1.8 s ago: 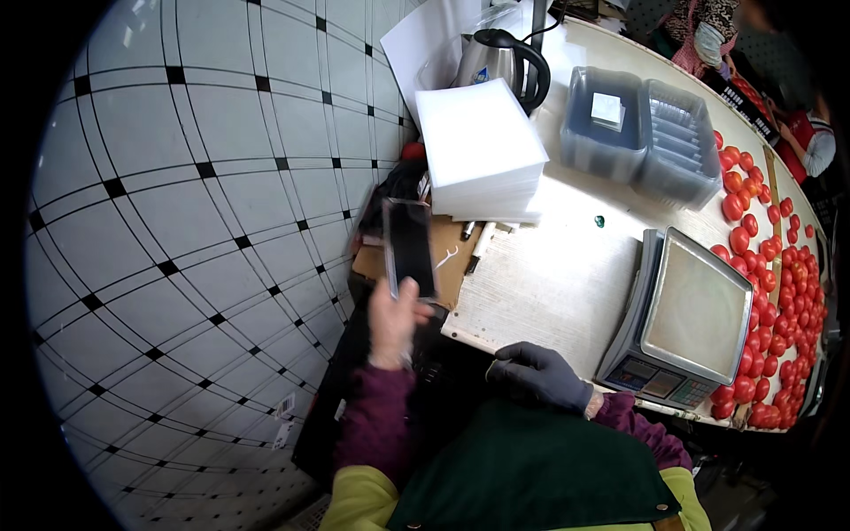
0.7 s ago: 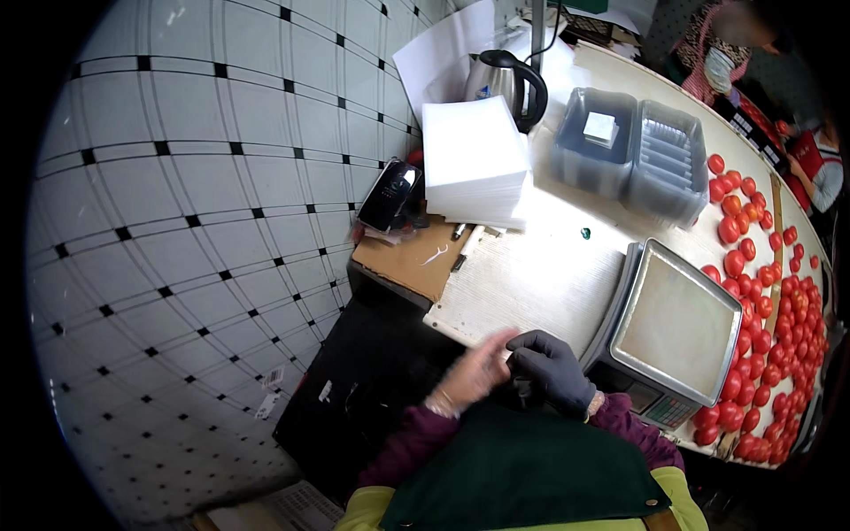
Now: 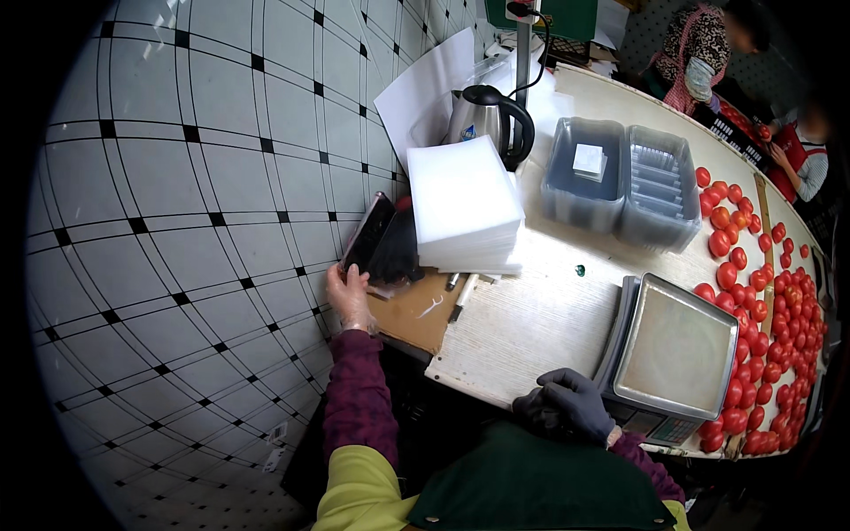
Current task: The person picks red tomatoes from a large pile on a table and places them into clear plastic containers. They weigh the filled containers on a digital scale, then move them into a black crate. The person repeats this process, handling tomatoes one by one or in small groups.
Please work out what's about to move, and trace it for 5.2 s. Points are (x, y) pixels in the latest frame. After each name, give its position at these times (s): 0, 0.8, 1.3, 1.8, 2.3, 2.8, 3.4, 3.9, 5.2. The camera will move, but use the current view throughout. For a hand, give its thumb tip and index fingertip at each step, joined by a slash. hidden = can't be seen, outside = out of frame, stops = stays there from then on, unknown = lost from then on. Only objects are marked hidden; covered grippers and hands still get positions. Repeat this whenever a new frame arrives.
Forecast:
black smartphone: (368, 234) (376, 226) (373, 231) (371, 239) (387, 240) (387, 240) (387, 240) hidden hidden
grey work glove with yellow cuff: (538, 410) (537, 420) (541, 420) (540, 417) (533, 400) (533, 443) hidden hidden (394, 506)
black folding crate: (398, 418) (398, 418) (398, 418) (398, 418) (398, 418) (398, 418) (373, 445) (364, 451) (374, 447)
clear plastic clamshell container: (623, 177) (623, 177) (623, 177) (623, 177) (623, 177) (617, 170) (675, 324) (671, 337) (671, 337)
left hand: (352, 264)/(348, 263) (357, 250)/(349, 255) (361, 262)/(351, 271) (358, 266)/(352, 283) (534, 397)/(531, 374) (537, 441)/(529, 431) (374, 461)/(360, 454) (296, 425)/(289, 422) (416, 491)/(413, 485)
right hand: (548, 388)/(541, 384) (541, 395)/(536, 392) (548, 395)/(541, 392) (543, 392)/(537, 388) (576, 347)/(573, 324) (658, 201)/(662, 203) (720, 372)/(719, 365) (510, 444)/(506, 427) (424, 468)/(424, 462)

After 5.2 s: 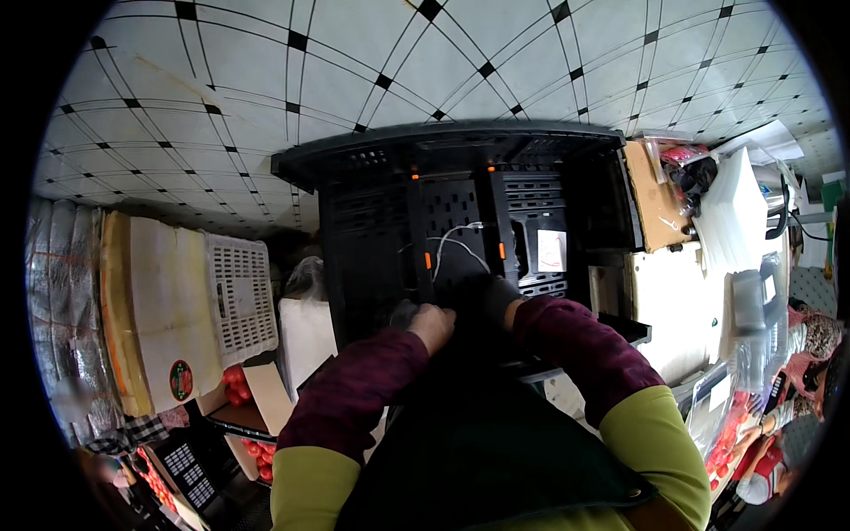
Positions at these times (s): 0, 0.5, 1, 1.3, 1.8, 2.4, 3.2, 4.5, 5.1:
grey work glove with yellow cuff: (402, 316) (399, 318) (392, 321) (542, 276) (664, 421) (680, 448) (734, 377) hidden hidden
black folding crate: (452, 246) (457, 255) (568, 190) stops
left hand: (445, 324)/(446, 316) (339, 346)/(344, 334) (400, 270)/(395, 264) (533, 231)/(562, 254) (665, 348)/(656, 342) (640, 454)/(659, 448) (712, 381)/(717, 392) (709, 478)/(727, 485) (724, 455)/(726, 447)
right hand: (479, 311)/(479, 305) (583, 292)/(587, 295) (563, 293)/(574, 294) (574, 352)/(588, 330) (656, 439)/(662, 432) (679, 469)/(682, 465) (738, 402)/(735, 390) (722, 496)/(725, 484) (685, 468)/(686, 467)

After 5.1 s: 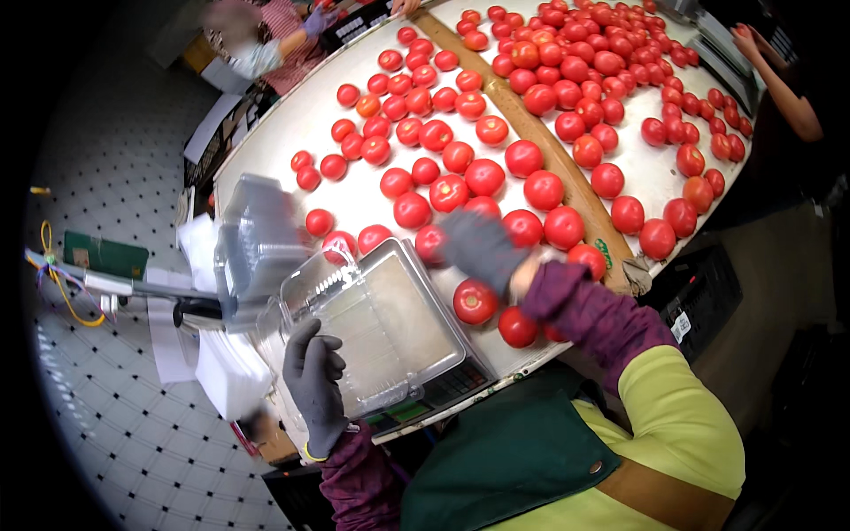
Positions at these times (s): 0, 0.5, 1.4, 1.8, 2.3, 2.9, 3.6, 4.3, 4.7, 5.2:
clear plastic clamshell container: (348, 329) (352, 336) (324, 337) stops
white foam sheet: (215, 372) (215, 372) (225, 366) (349, 317) (328, 320) stops
red tomato: (481, 212) (501, 196) (545, 308) (534, 304) (513, 309) (441, 318) (342, 327) (423, 213) (299, 364) (336, 385)
red tomato: (485, 177) (485, 177) (485, 177) (485, 177) (485, 177) (485, 177) (485, 177) (459, 155) (463, 176) (366, 388)
red tomato: (523, 158) (523, 158) (523, 158) (523, 158) (523, 158) (523, 158) (503, 139) (535, 168) stops
left hand: (321, 339)/(321, 322) (285, 364)/(282, 354) (211, 377)/(213, 379) (385, 363)/(377, 356) (407, 369)/(390, 341) (464, 355)/(420, 301) (314, 342)/(331, 318) (446, 227)/(412, 210) (300, 377)/(289, 352) (364, 395)/(335, 363)
right hand: (442, 252)/(444, 241) (490, 191)/(496, 173) (571, 276)/(541, 274) (564, 269)/(525, 269) (522, 306)/(510, 277) (445, 337)/(427, 301) (499, 156)/(497, 129) (442, 167)/(460, 148) (459, 140)/(433, 154) (377, 405)/(346, 371)

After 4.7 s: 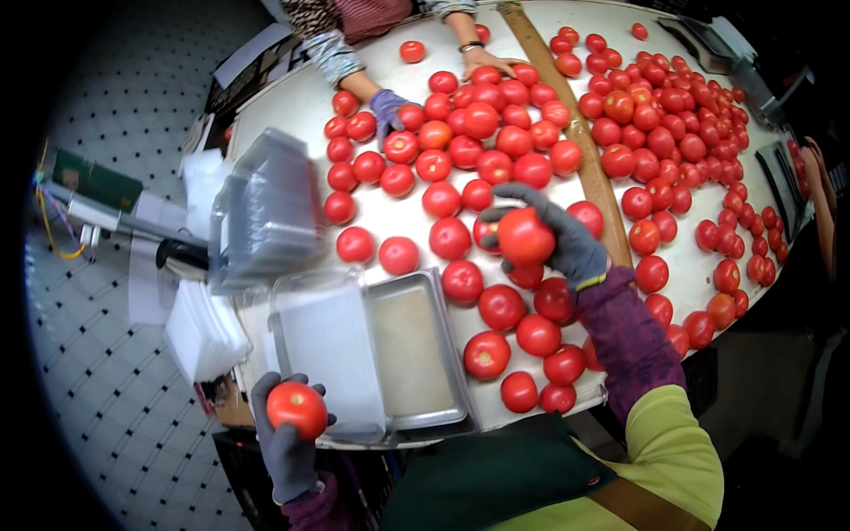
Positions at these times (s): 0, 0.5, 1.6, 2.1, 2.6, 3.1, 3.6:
red tomato: (296, 410) (318, 413) (335, 395) stops
red tomato: (526, 238) (352, 427) (386, 395) stops
red tomato: hidden (565, 249) (577, 172) (564, 109) (523, 160) (405, 364) (293, 385)
red tomato: (486, 354) (486, 354) (494, 349) (522, 343) (535, 289) (522, 293) hidden
red tomato: hidden hidden (490, 143) (490, 143) (490, 143) (419, 176) (359, 398)
left hand: (295, 422)/(279, 375) (345, 417)/(323, 382) (507, 389)/(506, 356) (532, 346)/(518, 314) (508, 301)/(482, 273) (375, 383)/(405, 349) (321, 390)/(279, 372)
right hand: (538, 199)/(498, 196) (362, 440)/(337, 402) (562, 191)/(569, 158) (546, 130)/(555, 115) (534, 162)/(516, 151) (422, 183)/(401, 170) (382, 413)/(339, 392)

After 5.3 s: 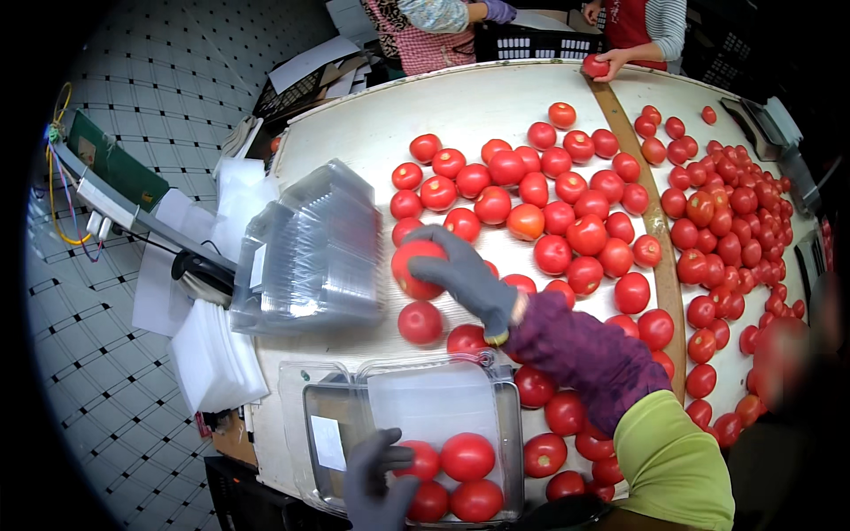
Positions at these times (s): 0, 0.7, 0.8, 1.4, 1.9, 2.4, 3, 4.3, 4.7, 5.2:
clear plastic clamshell container: (398, 435) (398, 435) (398, 435) (398, 435) (398, 435) (434, 459) (439, 446) (263, 530) (292, 520) (292, 520)
white foam sheet: (433, 409) (433, 409) (433, 409) (433, 409) (433, 409) (450, 420) hidden hidden hidden hidden
red tomato: (426, 500) (426, 500) (426, 500) (426, 500) (426, 500) (416, 506) (430, 493) outside hidden hidden
red tomato: (477, 500) (477, 500) (477, 500) (477, 500) (477, 500) (467, 509) (475, 487) outside hidden hidden
red tomato: (417, 461) (417, 461) (417, 461) (417, 461) (417, 461) (408, 465) (405, 454) outside hidden hidden
red tomato: (467, 457) (467, 457) (467, 457) (467, 457) (467, 457) (458, 457) (467, 438) (259, 526) hidden hidden
red tomato: (418, 268) (364, 448) (359, 455) (402, 409) (402, 409) (397, 421) (398, 416) (254, 506) hidden hidden
red tomato: (406, 204) (413, 200) (414, 212) (452, 404) (461, 385) (451, 401) (456, 393) (271, 519) hidden hidden
clear plastic clamshell container: (303, 248) (303, 248) (303, 248) (303, 248) (303, 248) (303, 248) (303, 248) (303, 248) (300, 252) (331, 227)
left hand: (420, 473)/(383, 426) (356, 468)/(338, 428) (336, 475)/(328, 433) (378, 447)/(361, 420) (310, 516)/(322, 501) (373, 515)/(380, 478) (445, 490)/(432, 464) outside (295, 514)/(286, 510) (217, 370)/(209, 361)
right hand: (409, 272)/(403, 255) (407, 210)/(396, 206) (416, 214)/(400, 202) (492, 410)/(474, 399) (559, 484)/(547, 478) (531, 491)/(513, 497) (511, 418)/(511, 431) (272, 513)/(284, 515) (271, 363)/(263, 350) (338, 286)/(345, 277)

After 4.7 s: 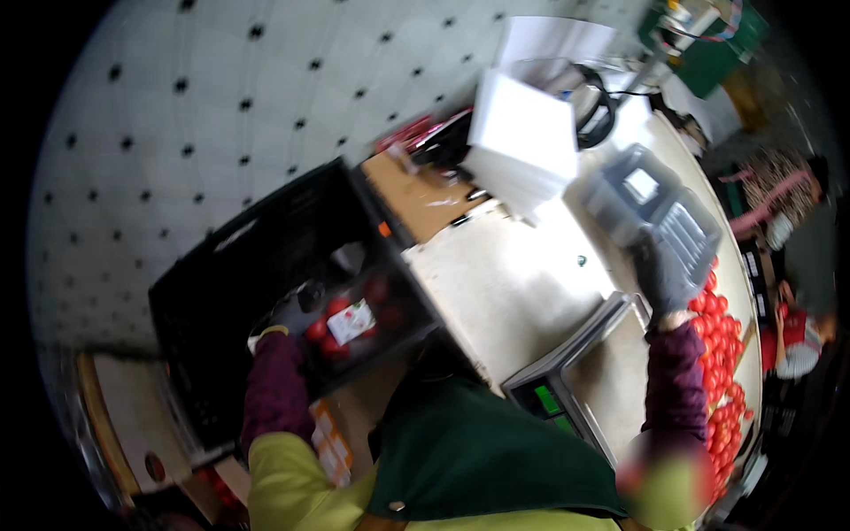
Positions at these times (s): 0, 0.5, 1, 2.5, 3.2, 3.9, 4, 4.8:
clear plastic clamshell container: (657, 212) (652, 213) (668, 263) (617, 346) (623, 348) (640, 366) stops
white foam sheet: (525, 122) (512, 119) (527, 120) (640, 362) (640, 364) (656, 379) stops
red tomato: hidden hidden hidden (653, 441) (651, 407) (690, 435) (691, 440) (633, 422)
red tomato: hidden hidden hidden (695, 422) (695, 422) (695, 422) (695, 422) (693, 401)
left hand: (320, 301)/(304, 283) (518, 152)/(516, 137) (526, 121)/(525, 120) (595, 420)/(628, 391) (603, 412)/(629, 388) (624, 425)/(647, 399) (652, 445)/(665, 408) (657, 416)/(649, 386)
right hand: (633, 251)/(639, 239) (670, 266)/(672, 267) (688, 351)/(690, 346) (684, 468)/(684, 463) (638, 404)/(648, 392) (687, 442)/(685, 420) (688, 449)/(686, 423) (685, 394)/(690, 385)

